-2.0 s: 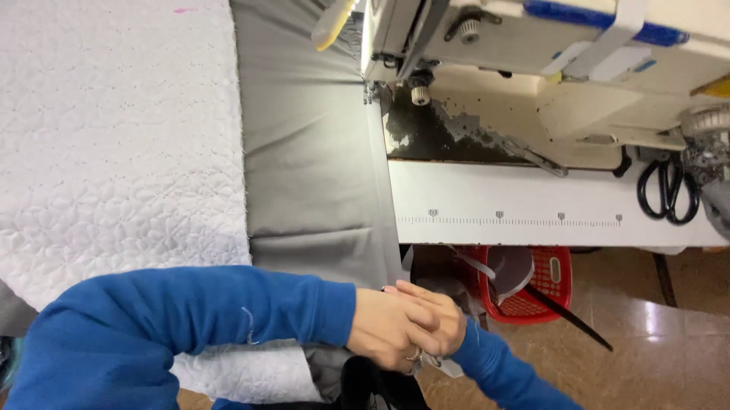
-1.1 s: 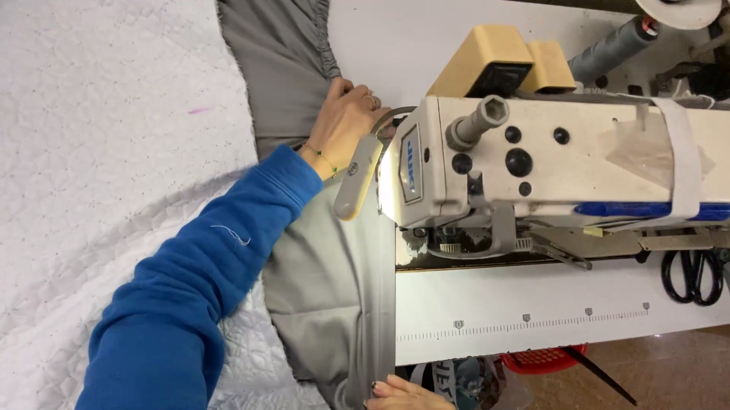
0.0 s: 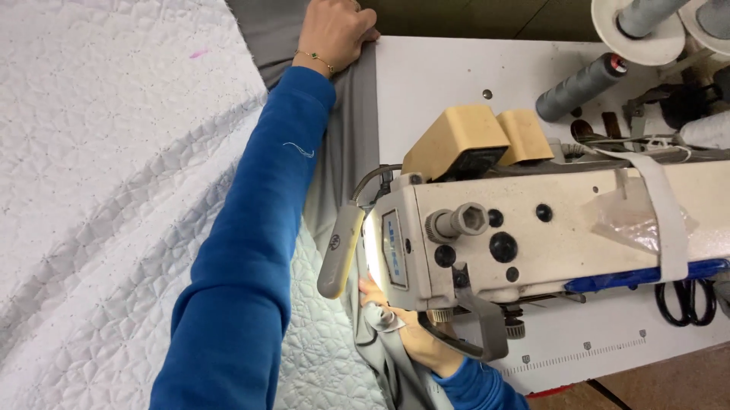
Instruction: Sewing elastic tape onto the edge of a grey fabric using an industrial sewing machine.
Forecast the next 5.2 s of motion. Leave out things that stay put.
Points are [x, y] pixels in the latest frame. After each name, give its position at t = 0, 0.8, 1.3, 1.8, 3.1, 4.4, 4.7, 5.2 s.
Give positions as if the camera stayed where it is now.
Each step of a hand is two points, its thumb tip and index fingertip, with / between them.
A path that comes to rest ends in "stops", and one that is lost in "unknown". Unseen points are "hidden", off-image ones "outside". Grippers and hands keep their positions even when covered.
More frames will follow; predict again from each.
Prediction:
grey fabric with white quilted panel: [211, 205] [209, 269] [219, 270] [197, 329] [226, 382] [233, 363] [234, 366] [223, 370]
white elastic tape: [388, 321] [396, 339] [396, 339] outside outside outside outside outside
left hand: [376, 28]/[363, 33] outside outside outside outside outside outside outside

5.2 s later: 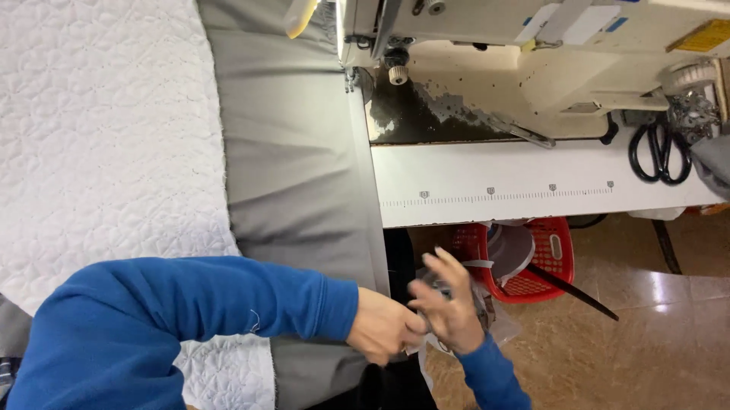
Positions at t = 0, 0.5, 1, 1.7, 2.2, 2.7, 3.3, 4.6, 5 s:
grey fabric with white quilted panel: [211, 188] [182, 114] [195, 47] [196, 21] [208, 21] [148, 81] [167, 134] [208, 156] [216, 173]
white elastic tape: [379, 251] [360, 221] [348, 173] [352, 162] [355, 140] [332, 120] [332, 120] [391, 211] [411, 232]
left hand: [387, 340]/[382, 336] [327, 41]/[311, 18] outside/[341, 14] outside outside [275, 29]/[285, 4] [324, 55]/[319, 55] outside outside
right hand: [420, 292]/[425, 262] [371, 320]/[354, 314] [339, 274]/[327, 271] [374, 158]/[341, 164] [347, 138]/[334, 129] [292, 174]/[295, 170] [233, 252]/[244, 259] [368, 317]/[370, 274] [378, 307]/[391, 289]

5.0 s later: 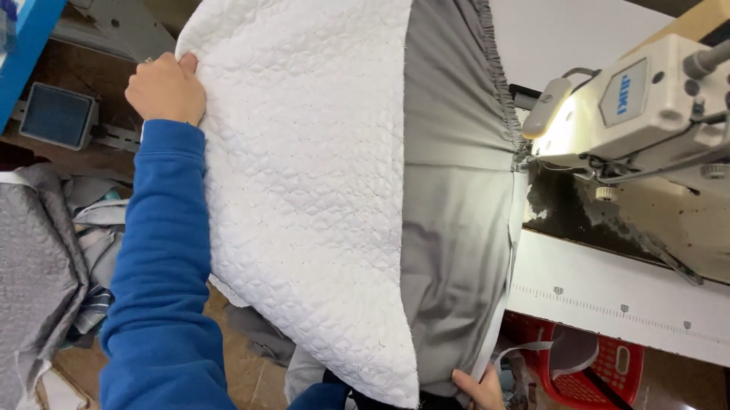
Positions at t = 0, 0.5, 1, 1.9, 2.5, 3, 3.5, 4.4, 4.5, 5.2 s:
grey fabric with white quilted panel: [354, 194] [354, 184] [357, 179] [353, 177] [339, 175] [361, 150] [343, 157] [344, 167] [350, 163] [343, 171]
white elastic tape: [502, 302] [511, 211] [511, 211] [511, 211] [511, 211] [511, 211] [511, 211] [511, 211] [503, 289] [472, 299]
metal thread snips: [678, 265] [678, 265] [678, 265] [678, 265] [678, 265] [678, 265] [471, 238] [647, 239] stops
left hand: [188, 56]/[172, 73] [198, 55]/[176, 71] [197, 57]/[177, 73] [196, 54]/[179, 72] [295, 97]/[292, 92] [393, 213]/[395, 213] [380, 193]/[382, 193] [408, 247]/[411, 241] [436, 294]/[443, 291] [453, 304]/[495, 324]
right hand: [455, 367]/[464, 349] [413, 217]/[403, 209] [411, 197]/[386, 194] [408, 222]/[406, 224] [419, 205]/[415, 217] [556, 242]/[551, 232] [515, 228]/[503, 219] [602, 319]/[604, 315] [545, 330]/[528, 331] [428, 324]/[425, 328]

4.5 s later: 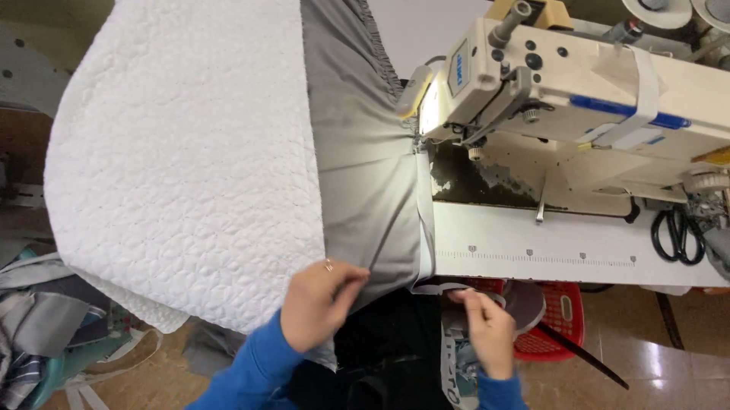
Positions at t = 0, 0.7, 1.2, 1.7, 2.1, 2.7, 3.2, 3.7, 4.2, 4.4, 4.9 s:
grey fabric with white quilted panel: [251, 171] [264, 183] [317, 199] [339, 207] [348, 225] [313, 233] [293, 178] [325, 213] [330, 203] [324, 200] [336, 213]
white elastic tape: [427, 262] [401, 276] [425, 288] [456, 306] [469, 319] [454, 305] [445, 306] [444, 309] [430, 251] [467, 320] [472, 362]
left hand: [357, 276]/[362, 272] [382, 285]/[423, 294] [428, 324]/[424, 313] [458, 355]/[458, 352] outside [435, 191]/[441, 183] [390, 151]/[388, 138] [424, 302]/[437, 294] [434, 314]/[442, 320] [445, 328]/[460, 332] [456, 322]/[444, 325]
right hand: [470, 290]/[459, 296] [384, 315]/[382, 320] [448, 340]/[450, 318] [474, 341]/[465, 336] [462, 339]/[471, 362] [463, 348]/[451, 341] [452, 353]/[455, 327] [454, 353]/[450, 331] [446, 347]/[445, 328] [431, 344]/[446, 341] [472, 373]/[474, 373]

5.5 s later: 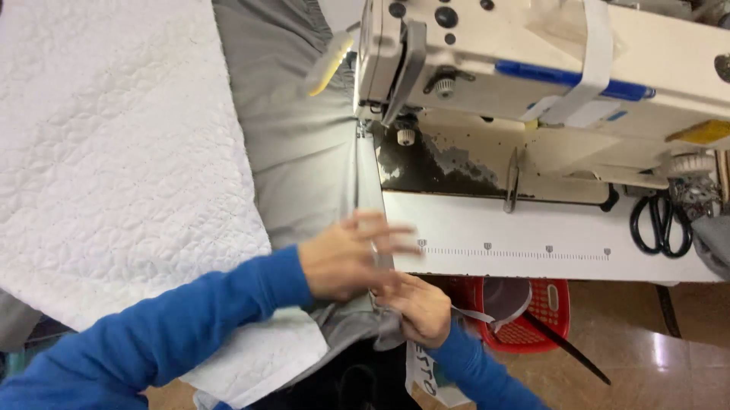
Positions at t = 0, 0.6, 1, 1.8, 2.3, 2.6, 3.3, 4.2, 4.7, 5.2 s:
grey fabric with white quilted panel: [217, 199] [199, 76] [214, 35] [208, 28] [149, 126] [175, 195] [199, 209] [228, 230] [195, 242] [199, 218]
white elastic tape: [374, 205] [363, 231] [361, 187] [350, 224] [324, 250] [412, 314] [350, 280] [395, 337] [393, 321] [384, 316]
left hand: [383, 310]/[398, 306] [356, 88]/[360, 80] [381, 36]/[366, 36] [365, 38]/[354, 9] [314, 216]/[318, 169] [297, 209]/[298, 174] [351, 303]/[366, 306] [404, 402]/[407, 398] outside [352, 214]/[367, 206]
right hand: [377, 326]/[382, 297] [368, 312]/[356, 292] [379, 221]/[344, 222] [353, 188]/[338, 174] [307, 303]/[315, 286] [397, 399]/[410, 366] [363, 309]/[397, 281] [412, 357]/[418, 390] [394, 371]/[402, 386] [395, 378]/[406, 353]

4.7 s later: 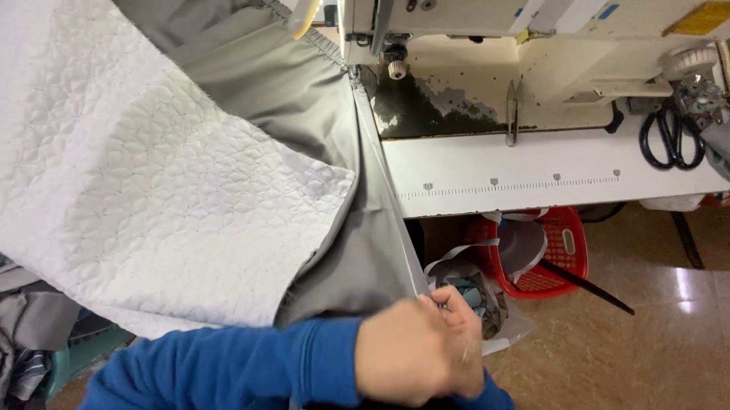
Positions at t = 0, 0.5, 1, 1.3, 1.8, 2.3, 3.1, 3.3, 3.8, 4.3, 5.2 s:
grey fabric with white quilted panel: [211, 182] [211, 169] [215, 181] [215, 172] [212, 172] [180, 149] [179, 40] [179, 16] [175, 7] [140, 25] [193, 186]
white elastic tape: [411, 256] [401, 255] [399, 286] [390, 205] [417, 318] [385, 185] [379, 195] [366, 150] [365, 185] [346, 173] [423, 254]
left hand: [444, 365]/[433, 375] [358, 157]/[371, 148] [401, 281]/[416, 279] [409, 275]/[412, 274] [412, 296]/[401, 290] [369, 119]/[366, 105] [332, 8]/[346, 7] outside outside outside [300, 189]/[295, 153]
right hand: [416, 301]/[426, 314] [418, 308]/[426, 284] [407, 309]/[398, 283] [410, 307]/[407, 294] [415, 310]/[415, 318] [400, 254]/[386, 250] [377, 258]/[363, 253] [389, 179]/[351, 186] [385, 148]/[354, 141] [339, 144]/[333, 118] [428, 377]/[423, 363]

